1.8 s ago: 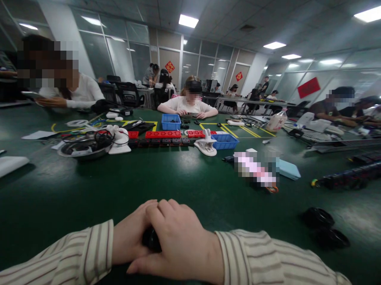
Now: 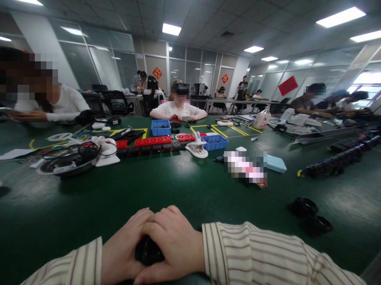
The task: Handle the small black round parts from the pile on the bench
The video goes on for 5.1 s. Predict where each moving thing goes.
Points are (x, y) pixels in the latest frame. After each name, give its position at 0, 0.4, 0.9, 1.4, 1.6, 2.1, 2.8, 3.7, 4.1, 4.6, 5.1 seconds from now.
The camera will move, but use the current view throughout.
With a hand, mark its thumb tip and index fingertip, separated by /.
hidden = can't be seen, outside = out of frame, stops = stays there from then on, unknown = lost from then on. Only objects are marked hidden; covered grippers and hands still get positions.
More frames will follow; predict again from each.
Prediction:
black round ring housing: (148, 252) (135, 251) (147, 252) (137, 252) (138, 255) (143, 261) (145, 259) (144, 262) (144, 263) (144, 265) hidden
black round cap: (152, 249) (152, 249) (151, 249) (151, 265) (151, 273) (149, 260) (150, 257) (149, 261) (149, 262) (148, 264) (145, 264)
left hand: (158, 270)/(165, 228) (151, 275)/(166, 230) (158, 263)/(164, 228) (152, 271)/(165, 237) outside/(168, 223) (151, 269)/(164, 238) (157, 279)/(166, 233) (155, 274)/(167, 232) (150, 279)/(167, 235) (159, 276)/(169, 229) (155, 279)/(166, 228)
right hand: (131, 284)/(142, 236) outside/(135, 272) (130, 282)/(145, 235) outside outside/(133, 260) (138, 280)/(137, 251) outside/(141, 246) outside/(138, 249) outside/(128, 273) outside/(139, 253) (132, 283)/(135, 253)

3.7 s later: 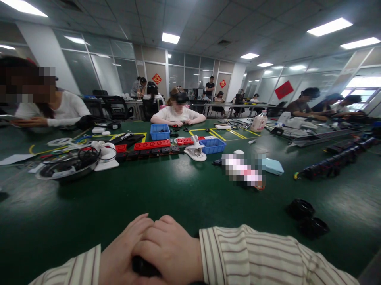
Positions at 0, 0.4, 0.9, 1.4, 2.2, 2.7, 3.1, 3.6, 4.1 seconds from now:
black round ring housing: (142, 267) (142, 270) (143, 273) hidden hidden (141, 264) (152, 244) (112, 241) outside
black round cap: (147, 266) (146, 267) (146, 269) (143, 269) (145, 266) (146, 264) (160, 216) (163, 208) (162, 211)
left hand: (153, 279)/(165, 236) (148, 284)/(165, 239) (156, 282)/(167, 233) outside/(164, 232) outside/(169, 232) (153, 278)/(159, 245) (144, 257)/(159, 234) (120, 240)/(125, 221) outside
right hand: outside/(136, 254) outside/(126, 278) outside/(137, 258) outside/(133, 257) outside/(130, 267) outside/(140, 254) (151, 224)/(152, 209) (160, 217)/(159, 201) (159, 219)/(155, 203)

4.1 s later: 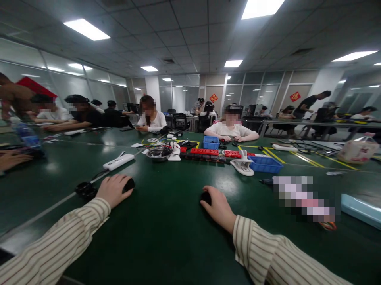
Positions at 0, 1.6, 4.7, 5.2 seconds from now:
black round ring housing: (128, 185) (92, 184) hidden hidden
left hand: (134, 188)/(132, 179) (154, 180)/(151, 175) unknown
right hand: (203, 202)/(202, 190) (203, 202)/(201, 191) (203, 200)/(202, 202) (209, 194)/(207, 190)

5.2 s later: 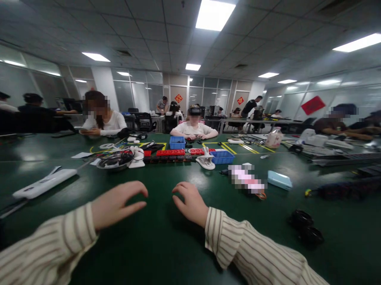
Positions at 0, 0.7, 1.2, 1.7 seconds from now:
black round ring housing: (301, 220) (296, 220) (185, 226) (168, 203)
left hand: (145, 203)/(146, 198) (203, 268)/(213, 235) (194, 250)/(196, 208) (171, 218)/(171, 206)
right hand: (175, 197)/(173, 193) (292, 211)/(300, 218) (187, 229)/(190, 218) (161, 213)/(169, 201)

